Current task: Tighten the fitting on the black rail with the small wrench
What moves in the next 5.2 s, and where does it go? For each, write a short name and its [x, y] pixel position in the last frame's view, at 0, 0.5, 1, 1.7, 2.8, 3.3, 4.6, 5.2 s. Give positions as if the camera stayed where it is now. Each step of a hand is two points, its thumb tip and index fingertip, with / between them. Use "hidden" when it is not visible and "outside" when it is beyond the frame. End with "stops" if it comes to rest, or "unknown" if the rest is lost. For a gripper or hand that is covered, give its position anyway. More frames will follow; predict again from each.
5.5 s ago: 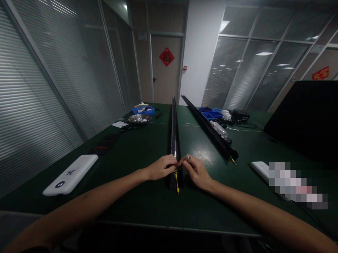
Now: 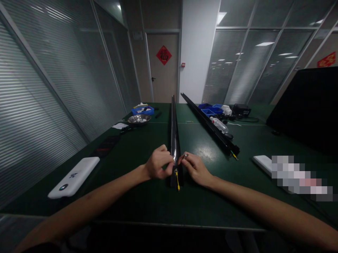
left hand: [174, 167]/[173, 170] [176, 165]/[178, 166] [177, 166]/[177, 168] [175, 164]/[176, 168] [176, 164]/[176, 168] [176, 164]/[176, 168] stops

